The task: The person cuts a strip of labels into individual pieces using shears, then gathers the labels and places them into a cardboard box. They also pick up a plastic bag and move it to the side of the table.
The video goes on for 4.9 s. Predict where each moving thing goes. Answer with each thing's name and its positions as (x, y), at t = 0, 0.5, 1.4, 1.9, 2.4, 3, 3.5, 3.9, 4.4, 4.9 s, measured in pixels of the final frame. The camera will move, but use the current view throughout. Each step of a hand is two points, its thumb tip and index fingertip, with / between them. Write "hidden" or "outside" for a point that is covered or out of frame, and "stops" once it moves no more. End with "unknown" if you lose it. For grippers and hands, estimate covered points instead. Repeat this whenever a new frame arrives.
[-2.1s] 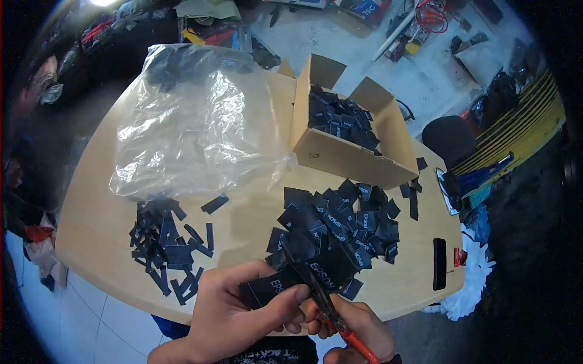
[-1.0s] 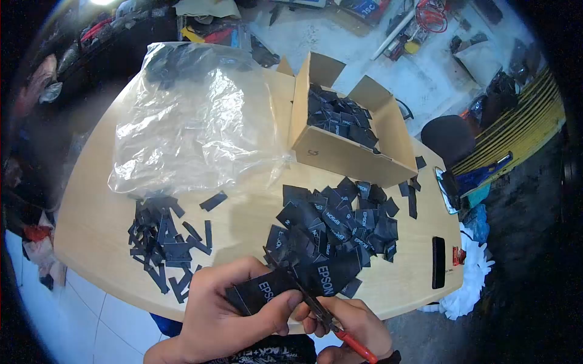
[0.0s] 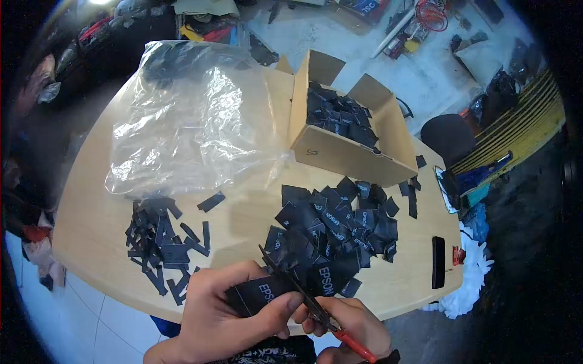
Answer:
orange-handled shears: (321, 314) (321, 316) (321, 316) (322, 316) (322, 315) (322, 314) (321, 308) (325, 299) (347, 287) (370, 271)
black Epson label strip: (267, 292) (262, 297) (263, 296) (261, 297) (262, 296) (260, 295) (266, 292) (275, 284) (304, 263) (306, 297)
left hand: (293, 296)/(278, 297) (295, 300)/(279, 299) (297, 299)/(279, 301) (293, 301)/(275, 302) (295, 301)/(277, 298) (295, 300)/(276, 300) (298, 296)/(278, 299) (305, 290)/(289, 293) (332, 271)/(324, 269) (326, 315)/(321, 283)
right hand: (314, 309)/(295, 309) (321, 297)/(293, 303) (325, 358)/(307, 314) (312, 348)/(309, 318) (317, 299)/(300, 311) (297, 349)/(302, 321) (314, 308)/(305, 308) (332, 282)/(308, 301) (321, 312)/(329, 297) (325, 288)/(340, 275)

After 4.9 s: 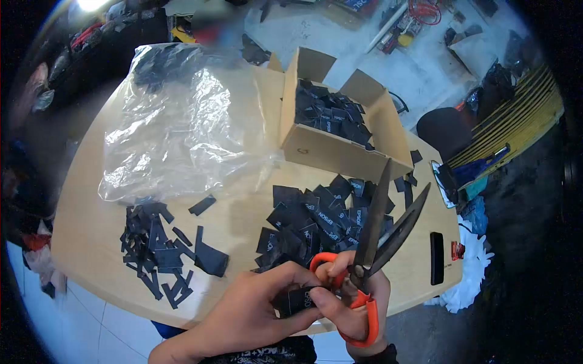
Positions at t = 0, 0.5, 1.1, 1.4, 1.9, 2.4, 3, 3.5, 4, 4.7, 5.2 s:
orange-handled shears: (361, 273) (334, 282) (329, 285) (331, 277) (327, 279) (242, 320) (203, 344) (210, 342) (212, 338) (219, 331) (211, 333)
black Epson label strip: (296, 300) (259, 290) (259, 308) (258, 284) (244, 288) (161, 285) (127, 306) (136, 303) (138, 304) (142, 300) (137, 300)
left hand: (318, 318)/(312, 286) (264, 310)/(257, 267) (255, 304)/(235, 242) (257, 299)/(257, 274) (249, 301)/(248, 274) (165, 298)/(163, 283) (136, 319)/(124, 310) (140, 311)/(129, 313) (143, 309)/(131, 313) (146, 304)/(139, 301) (142, 304)/(137, 303)
right hand: (314, 292)/(331, 277) (286, 301)/(301, 277) (275, 301)/(293, 266) (275, 290)/(296, 254) (269, 289)/(293, 252) outside/(224, 304) outside/(194, 319) outside/(196, 319) outside/(201, 320) (195, 360)/(203, 322) (185, 351)/(198, 323)

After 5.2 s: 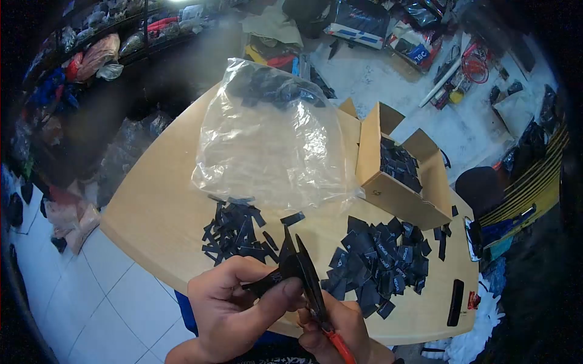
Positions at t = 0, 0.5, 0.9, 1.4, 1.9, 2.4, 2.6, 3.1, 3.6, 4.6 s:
orange-handled shears: (321, 312) (321, 312) (321, 312) (318, 311) (314, 310) (415, 295) (435, 301) (442, 302) (439, 293) (438, 293)
black Epson label strip: (276, 278) (276, 276) (275, 275) (272, 273) (266, 270) (265, 253) hidden hidden hidden hidden
single black Epson label: (287, 248) (287, 248) (287, 248) (287, 248) (287, 248) (287, 248) (287, 248) (287, 248) (287, 248) (356, 260)
left hand: (285, 280)/(270, 281) (287, 280)/(271, 279) (285, 278)/(271, 276) (281, 276)/(270, 272) (282, 276)/(270, 269) (266, 261)/(269, 251) (284, 267)/(287, 251) (350, 314)/(357, 296) (317, 287)/(320, 267) (350, 250)/(347, 235)
right hand: (296, 327)/(304, 306) (288, 333)/(303, 312) (298, 324)/(306, 308) (288, 328)/(301, 306) (286, 325)/(299, 305) (445, 319)/(388, 298) (454, 320)/(415, 302) (456, 314)/(427, 303) (452, 304)/(424, 294) (451, 304)/(420, 292)

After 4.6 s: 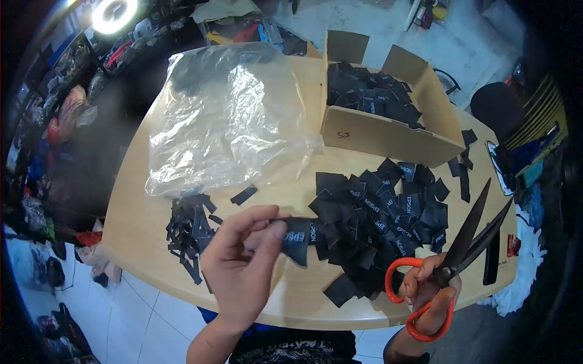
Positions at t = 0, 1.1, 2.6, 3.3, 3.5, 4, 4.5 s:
orange-handled shears: (443, 275) (455, 284) (487, 267) (489, 257) stops
single black Epson label: (295, 239) (340, 244) hidden hidden hidden hidden hidden
clear plastic bag: (230, 119) (230, 119) hidden (220, 109) (219, 112) (223, 105) (224, 103)
left hand: (277, 229)/(269, 209) (335, 288)/(341, 284) unknown
right hand: (457, 300)/(420, 269) (439, 282)/(449, 280) (484, 264)/(481, 257) (485, 251)/(483, 243) (485, 249)/(481, 245) (484, 257)/(481, 253) (488, 255)/(482, 248)

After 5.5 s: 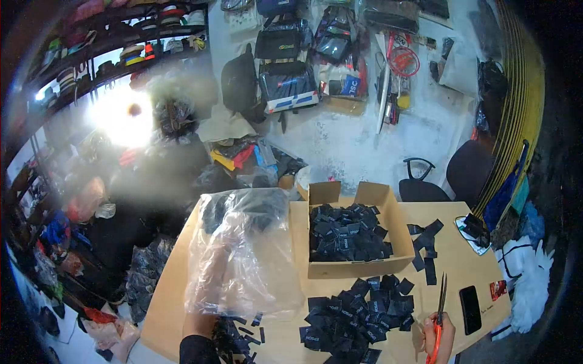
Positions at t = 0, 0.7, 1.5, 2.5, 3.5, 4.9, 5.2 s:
orange-handled shears: (439, 320) (441, 325) (437, 323) (432, 321) (434, 322) outside (460, 355)
handful of black label strips: (232, 223) hidden hidden (226, 251) (233, 251) (438, 252) (427, 255)
right hand: (433, 322)/(433, 317) (432, 322)/(433, 325) (432, 325)/(433, 320) (424, 325)/(429, 317) (425, 322)/(426, 325) outside (450, 355)/(455, 354)

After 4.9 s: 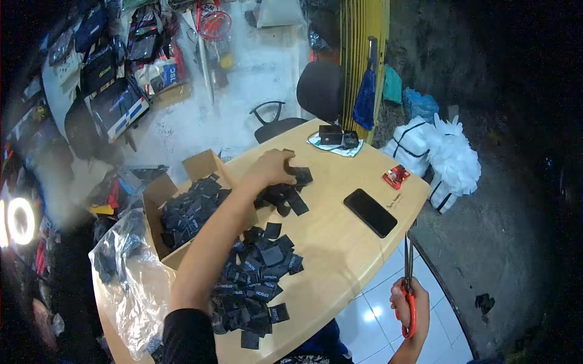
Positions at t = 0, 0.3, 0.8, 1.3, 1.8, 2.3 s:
orange-handled shears: (408, 287) (376, 270) (320, 240) (244, 289) (240, 289) (307, 251)
handful of black label strips: (288, 180) (278, 189) stops
left hand: (289, 176)/(291, 155) (215, 232)/(213, 224) (162, 350)/(161, 347) (263, 345)/(248, 269) (267, 342)/(243, 277) (231, 325)/(205, 274)
right hand: (393, 289)/(396, 289) (361, 277)/(369, 271) (314, 253)/(333, 241) (225, 292)/(240, 289) (243, 314)/(234, 279) (318, 272)/(310, 248)

